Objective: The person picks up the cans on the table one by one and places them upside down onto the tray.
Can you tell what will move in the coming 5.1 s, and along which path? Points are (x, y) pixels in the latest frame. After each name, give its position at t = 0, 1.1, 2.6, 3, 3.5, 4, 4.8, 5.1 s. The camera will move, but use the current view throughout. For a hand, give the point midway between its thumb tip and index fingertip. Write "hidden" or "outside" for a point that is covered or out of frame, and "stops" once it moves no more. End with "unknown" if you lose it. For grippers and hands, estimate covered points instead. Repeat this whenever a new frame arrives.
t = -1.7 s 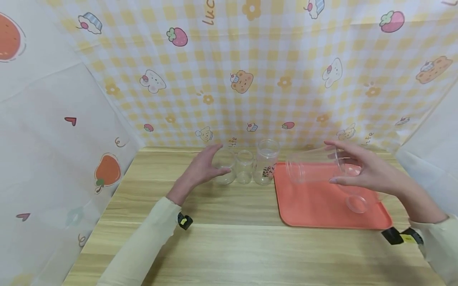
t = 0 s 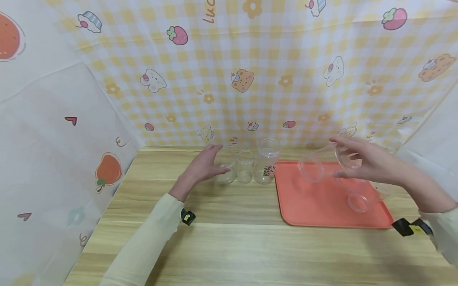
wide clear plastic can: (225, 165) (225, 165) (225, 165) (225, 165) (220, 165) (214, 163) (209, 160) (207, 157)
left hand: (224, 157) (224, 157) (226, 159) (225, 158) (220, 157) (211, 155) (205, 151) (202, 148)
right hand: (331, 158) (323, 160) (320, 156) (328, 153) (336, 151) (338, 152) (335, 163) (333, 164)

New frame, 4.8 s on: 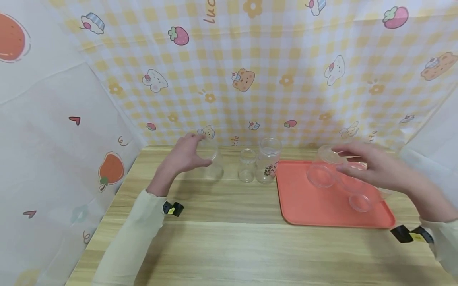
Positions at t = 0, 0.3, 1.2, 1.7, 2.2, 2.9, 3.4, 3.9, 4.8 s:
wide clear plastic can: (210, 159) (208, 157) (207, 150) (206, 146) (209, 144) (216, 144) (222, 144) (230, 145) (240, 147)
left hand: (206, 150) (203, 147) (199, 141) (198, 140) (202, 139) (206, 138) (208, 138) (214, 139) (223, 142)
right hand: (335, 162) (334, 163) (330, 164) (331, 163) (329, 160) (327, 157) (325, 155) (323, 153) (315, 149)

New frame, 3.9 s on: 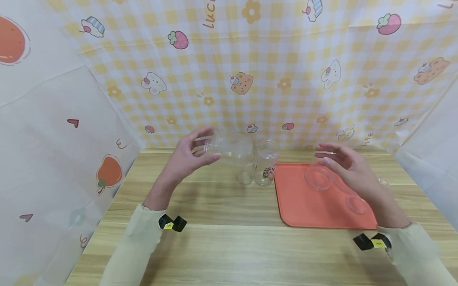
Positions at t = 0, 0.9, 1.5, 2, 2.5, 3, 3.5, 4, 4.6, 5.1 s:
wide clear plastic can: (229, 147) (239, 150) (243, 152) (247, 152) (251, 154) (254, 155) (258, 156) (260, 156) (263, 156) (265, 157)
left hand: (213, 142) (222, 144) (225, 146) (228, 147) (231, 149) (235, 150) (238, 150) (239, 150) (242, 151) (245, 152)
right hand: (320, 155) (313, 151) (307, 148) (302, 148) (298, 148) (296, 148) (291, 151) (288, 153) (285, 153) (283, 152)

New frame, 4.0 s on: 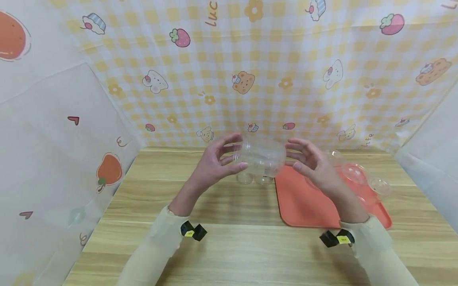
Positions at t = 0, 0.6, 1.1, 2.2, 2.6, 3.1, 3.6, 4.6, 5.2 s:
wide clear plastic can: (261, 155) (264, 156) (266, 156) (269, 158) (270, 159) (276, 158) (282, 156) (291, 156) (293, 159)
left hand: (241, 150) (244, 150) (247, 151) (249, 153) (248, 157) (245, 155) (242, 152) (247, 153) (251, 157)
right hand: (289, 152) (287, 152) (284, 152) (276, 157) (277, 157) (284, 156) (290, 156) (298, 156) (300, 158)

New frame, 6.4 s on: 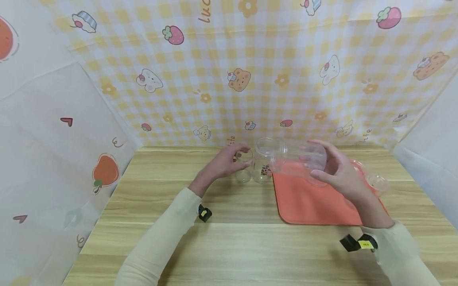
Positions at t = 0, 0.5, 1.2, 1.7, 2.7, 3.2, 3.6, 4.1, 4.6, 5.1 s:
wide clear plastic can: (299, 157) (305, 158) (310, 159) (313, 161) (311, 171) (313, 176) (320, 183) (326, 190) (329, 194) (332, 196)
right hand: (308, 156) (315, 156) (320, 158) (323, 159) (320, 165) (318, 170) (319, 176) (324, 184) (326, 188) (328, 194)

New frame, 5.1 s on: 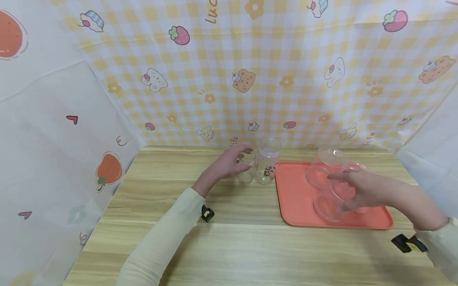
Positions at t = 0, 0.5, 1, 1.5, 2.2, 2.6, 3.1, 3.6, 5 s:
small narrow clear plastic can: (246, 166) (246, 166) (245, 166) (245, 165) (237, 161) (233, 156) (232, 150) (228, 143) (233, 140)
left hand: (251, 158) (251, 158) (250, 160) (250, 160) (238, 149) (234, 146) (231, 142) (225, 140) (222, 136)
right hand: (331, 196) (329, 198) (328, 198) (330, 194) (330, 188) (331, 184) (337, 173) (341, 164) (342, 158)

